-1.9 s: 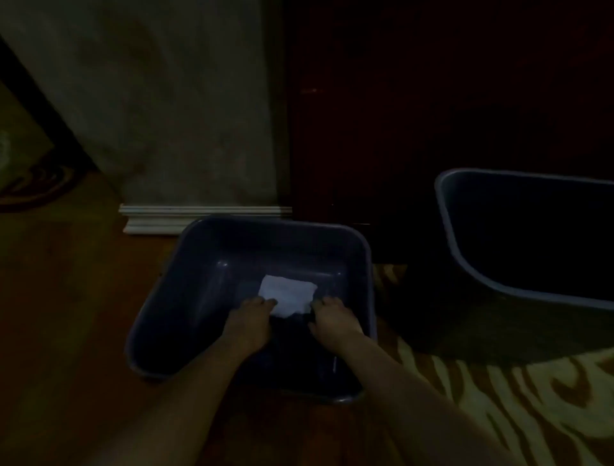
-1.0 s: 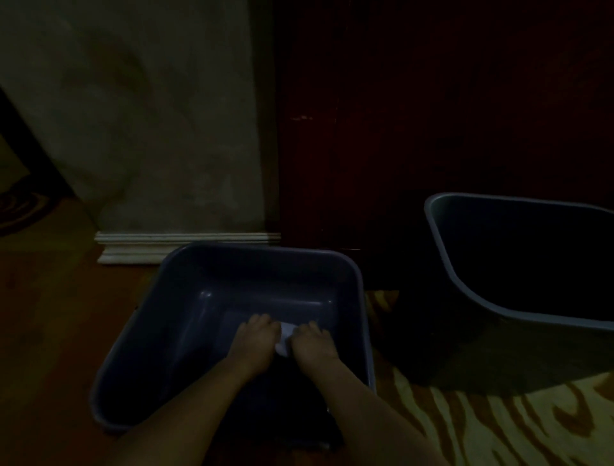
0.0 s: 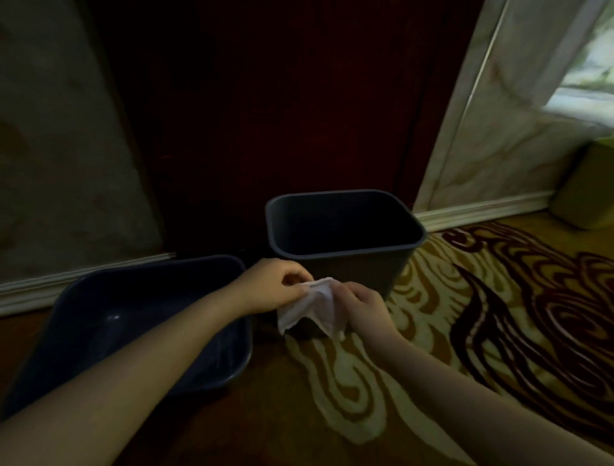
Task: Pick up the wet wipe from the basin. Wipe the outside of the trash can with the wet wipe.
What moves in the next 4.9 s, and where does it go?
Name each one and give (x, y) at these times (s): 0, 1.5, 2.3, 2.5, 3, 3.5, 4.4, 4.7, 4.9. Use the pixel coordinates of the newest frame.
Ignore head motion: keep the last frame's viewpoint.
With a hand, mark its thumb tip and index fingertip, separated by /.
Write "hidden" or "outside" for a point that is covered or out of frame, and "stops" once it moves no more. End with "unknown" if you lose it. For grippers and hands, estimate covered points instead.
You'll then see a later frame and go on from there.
white wet wipe: (313, 306) (381, 232) (442, 295) (376, 269) (407, 316) (355, 302) (451, 317) (364, 234) (357, 222)
gray plastic trash can: (341, 252) (389, 301) (351, 310) (354, 307) (353, 307) (355, 311) (361, 317) (365, 307) (371, 304)
left hand: (312, 285)/(317, 277) (342, 246)/(356, 248) (297, 272)/(299, 269) (303, 269)/(305, 267) (304, 268)/(304, 272) (306, 268)/(305, 273) (307, 274)/(306, 274) (314, 269)/(317, 264) (316, 269)/(320, 263)
right hand: (333, 281)/(327, 302) (358, 253)/(363, 229) (444, 312)/(442, 296) (378, 289)/(377, 270) (394, 342)/(396, 317) (353, 328)/(351, 304) (460, 321)/(452, 309) (372, 235)/(364, 231) (360, 234)/(360, 217)

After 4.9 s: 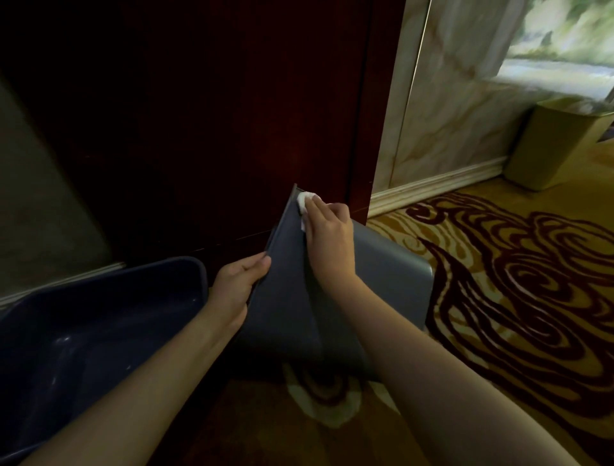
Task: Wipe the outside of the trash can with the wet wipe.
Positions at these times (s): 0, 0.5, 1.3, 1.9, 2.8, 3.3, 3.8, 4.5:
white wet wipe: (306, 206) (407, 221) (385, 282) (279, 249) (270, 268) (394, 251) (316, 241) (414, 291)
gray plastic trash can: (334, 288) (343, 262) (324, 315) (323, 279) (333, 277) (329, 281) (335, 289) (333, 330)
left hand: (268, 260)/(273, 253) (279, 249)/(290, 241) (268, 237)/(272, 249) (253, 242)/(269, 247) (260, 248)/(279, 257) (266, 259)/(276, 262) (258, 256)/(277, 264) (270, 270)/(268, 277)
right hand: (310, 218)/(309, 200) (414, 219)/(406, 225) (387, 299)/(384, 278) (269, 264)/(262, 255) (270, 292)/(261, 273) (398, 253)/(392, 240) (320, 251)/(312, 238) (413, 301)/(412, 278)

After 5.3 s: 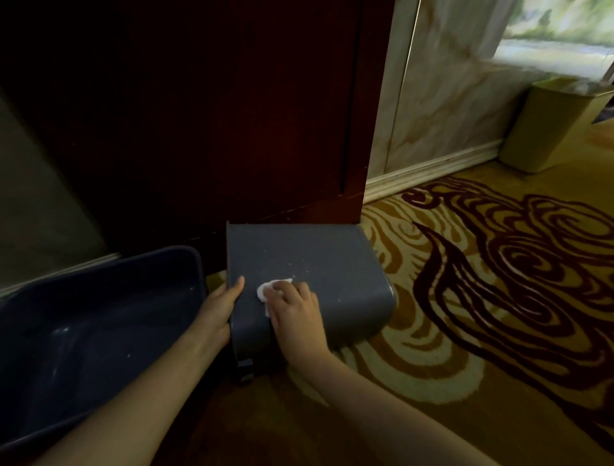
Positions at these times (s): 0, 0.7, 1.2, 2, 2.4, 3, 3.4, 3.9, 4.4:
white wet wipe: (272, 291) (250, 269) (348, 245) (328, 228) (351, 233) (367, 243) (248, 239) (283, 262) (364, 240)
gray plastic trash can: (307, 288) (305, 291) (297, 287) (293, 292) (303, 295) (285, 262) (289, 277) (294, 287) (292, 288)
left hand: (246, 279)/(252, 273) (232, 271)/(249, 282) (239, 272)/(251, 276) (234, 232)/(239, 242) (238, 224)/(241, 232) (220, 226)/(236, 226) (226, 270)/(243, 265) (224, 246)/(236, 246) (224, 246)/(232, 243)
right hand: (271, 310)/(266, 289) (257, 271)/(253, 266) (353, 243)/(352, 242) (333, 222)/(331, 225) (358, 229)/(355, 225) (373, 230)/(376, 225) (251, 244)/(248, 231) (295, 276)/(276, 254) (370, 244)/(363, 226)

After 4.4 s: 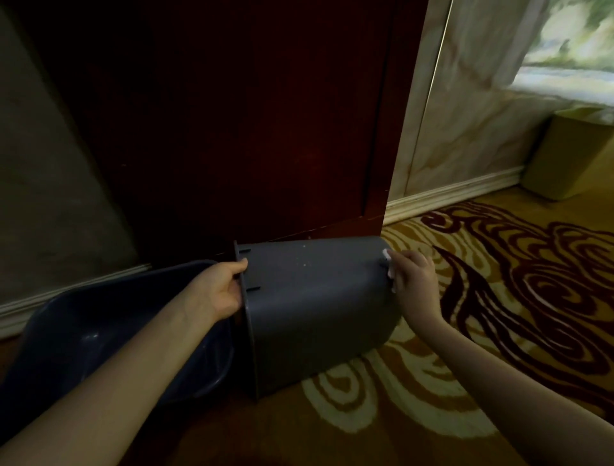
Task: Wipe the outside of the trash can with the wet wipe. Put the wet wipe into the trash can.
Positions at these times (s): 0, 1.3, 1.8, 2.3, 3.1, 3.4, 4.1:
white wet wipe: (389, 263) (400, 255) (404, 232) (380, 274) (393, 348) (396, 256) (376, 305)
gray plastic trash can: (317, 307) (328, 304) (327, 285) (318, 287) (329, 293) (334, 296) (327, 300)
left hand: (254, 263)/(261, 261) (252, 234)/(257, 241) (267, 234)/(284, 230) (266, 246)/(280, 241) (290, 249)/(295, 245) (298, 255)/(304, 255) (299, 327)/(298, 327)
right hand: (395, 267)/(388, 250) (401, 251)/(396, 248) (407, 228)/(397, 232) (387, 288)/(382, 266) (394, 348)/(385, 341) (397, 255)/(392, 236) (380, 312)/(367, 308)

